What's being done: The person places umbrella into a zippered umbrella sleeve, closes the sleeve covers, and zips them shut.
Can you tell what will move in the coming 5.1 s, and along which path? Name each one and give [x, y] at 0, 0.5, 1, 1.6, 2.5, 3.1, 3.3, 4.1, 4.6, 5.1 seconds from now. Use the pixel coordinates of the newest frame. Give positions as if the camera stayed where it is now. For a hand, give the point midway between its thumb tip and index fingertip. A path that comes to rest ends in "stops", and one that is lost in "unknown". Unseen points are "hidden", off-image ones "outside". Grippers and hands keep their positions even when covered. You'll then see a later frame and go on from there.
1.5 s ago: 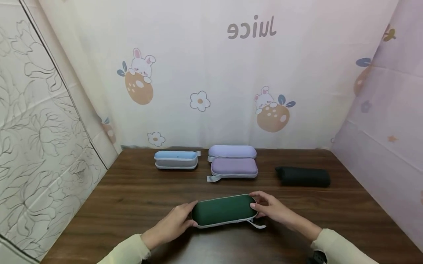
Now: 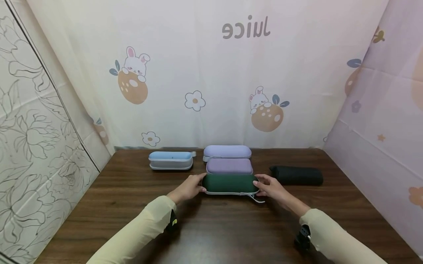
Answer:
light blue zippered case: [171, 161] [171, 161] [171, 161] [173, 160] [172, 163] [170, 165] [177, 170] [220, 209] [223, 213] [223, 213]
left hand: [214, 182] [206, 178] [177, 153] [180, 156] [180, 160] [179, 157] [188, 161] [233, 196] stops
right hand: [261, 180] [262, 179] [295, 163] [307, 175] [304, 178] stops

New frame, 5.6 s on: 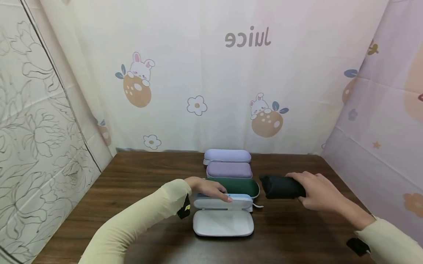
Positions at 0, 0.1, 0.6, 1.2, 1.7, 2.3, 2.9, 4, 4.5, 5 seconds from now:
black folded umbrella: [291, 187] [291, 190] [269, 213] [241, 220] [225, 219] [224, 221] stops
left hand: [235, 198] [236, 198] [236, 198] [237, 200] [238, 202] [238, 201] [238, 200] [240, 201] [237, 204] [214, 215]
right hand: [299, 188] [299, 192] [278, 214] [252, 220] [238, 221] [236, 223] [238, 216] [260, 202] [251, 201] [254, 214]

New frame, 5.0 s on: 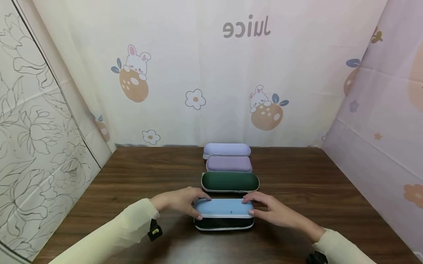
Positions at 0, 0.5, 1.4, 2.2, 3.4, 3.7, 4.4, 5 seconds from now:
left hand: [214, 210] [215, 219] [212, 204] [207, 205] [199, 206] [196, 211] [197, 210] [194, 216]
right hand: [253, 208] [253, 217] [251, 221] [233, 222] [232, 221] [231, 220] [230, 219] [229, 217]

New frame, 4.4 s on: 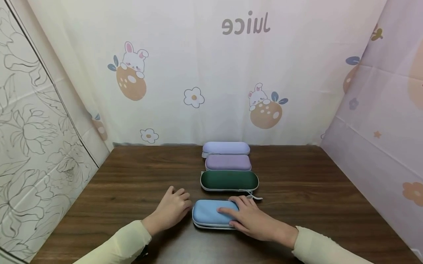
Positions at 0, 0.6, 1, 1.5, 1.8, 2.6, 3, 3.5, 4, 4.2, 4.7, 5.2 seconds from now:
light blue zippered case: [223, 214] [223, 215] [223, 217] [224, 222] [223, 226] [218, 232] [224, 222] [226, 222] [228, 218] stops
left hand: [196, 209] [194, 216] [194, 214] [196, 206] [197, 203] [205, 211] [198, 216] [197, 214] [193, 222] [199, 231] [205, 220] [212, 217]
right hand: [229, 219] [228, 216] [226, 220] [224, 220] [219, 220] [227, 231] [234, 226] [230, 222] [232, 217] [231, 217] [243, 218] [255, 216]

